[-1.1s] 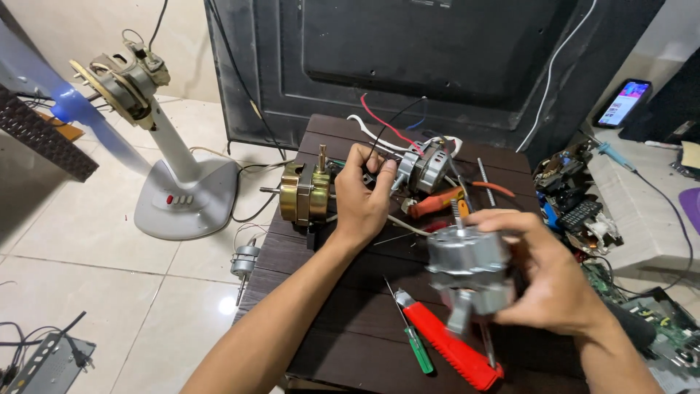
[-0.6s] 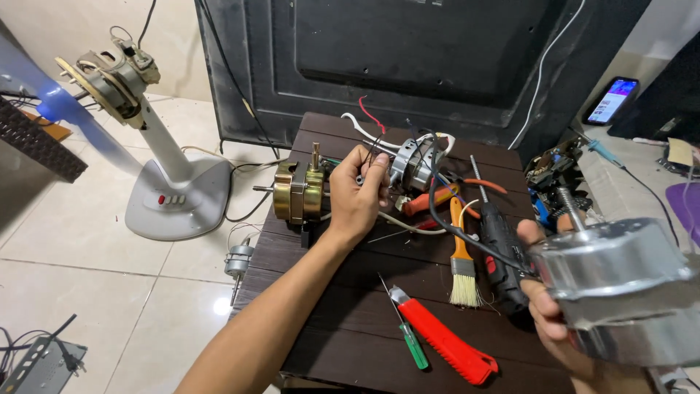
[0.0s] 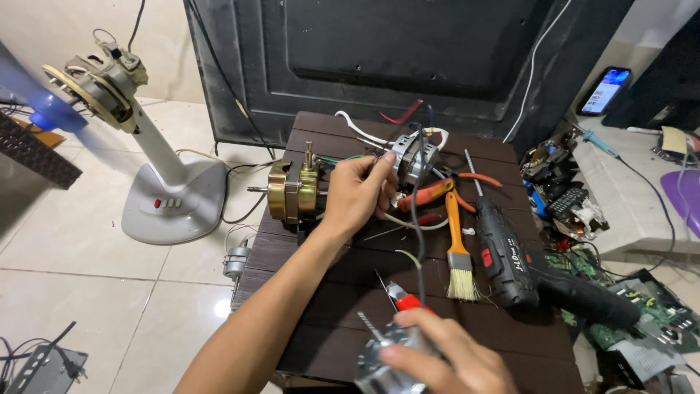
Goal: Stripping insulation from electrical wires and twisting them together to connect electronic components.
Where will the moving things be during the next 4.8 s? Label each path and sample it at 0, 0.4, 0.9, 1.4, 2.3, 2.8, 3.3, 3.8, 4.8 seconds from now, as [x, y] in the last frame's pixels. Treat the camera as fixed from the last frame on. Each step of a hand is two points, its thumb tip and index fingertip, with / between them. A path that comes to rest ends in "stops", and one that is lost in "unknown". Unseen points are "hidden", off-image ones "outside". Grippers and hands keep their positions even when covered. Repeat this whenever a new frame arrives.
shiny silver fan motor: [396, 366] [355, 323] [354, 316] [358, 309] stops
bunch of thin red and black wires: [396, 129] [402, 138] [414, 172] [423, 199] [412, 163] [390, 144] [386, 162] hidden hidden
thin blue wire: [430, 116] [437, 148] [446, 185] [454, 220] [457, 187] [507, 175] [437, 173] [434, 185] [414, 230]
left hand: [390, 155]/[392, 186] [391, 161]/[390, 185] [401, 187]/[387, 194] [412, 210]/[403, 218] [406, 173]/[396, 191] [393, 159]/[391, 182] [394, 176]/[377, 153] [382, 204]/[360, 213] [378, 248]/[385, 242]
right hand: [402, 375]/[387, 350] [349, 365]/[332, 289] [333, 377]/[340, 273] [334, 382]/[372, 289] [440, 211]/[435, 210] [558, 177]/[551, 162] [479, 195]/[470, 178] [411, 229]/[406, 226] [397, 267]/[400, 256]

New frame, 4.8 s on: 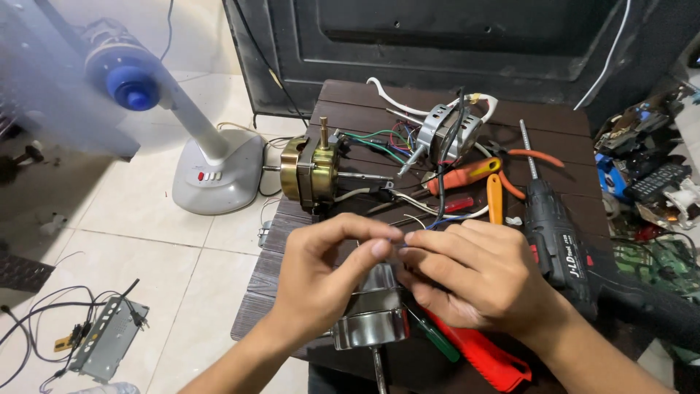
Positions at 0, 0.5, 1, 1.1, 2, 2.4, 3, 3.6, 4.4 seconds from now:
shiny silver fan motor: [370, 310] [370, 310] [370, 310] [370, 310] [399, 274] [437, 224] [430, 220] stops
thin blue wire: [431, 227] [395, 255] [394, 252] [390, 254] [429, 223] [443, 199] [463, 165] [457, 172] [459, 173]
left hand: [384, 248]/[393, 240] [390, 280]/[387, 264] [380, 298]/[381, 290] [375, 302]/[377, 295] [396, 242]/[397, 239] [458, 177]/[455, 178] [442, 192]/[445, 186] [440, 218]/[441, 211] [438, 222]/[436, 213]
right hand: [409, 270]/[412, 258] [411, 269]/[410, 256] [407, 296]/[410, 293] [408, 304]/[407, 300] [421, 288]/[425, 269] [458, 232]/[456, 217] [468, 204]/[462, 189] [471, 224]/[473, 217] [469, 223]/[471, 218]

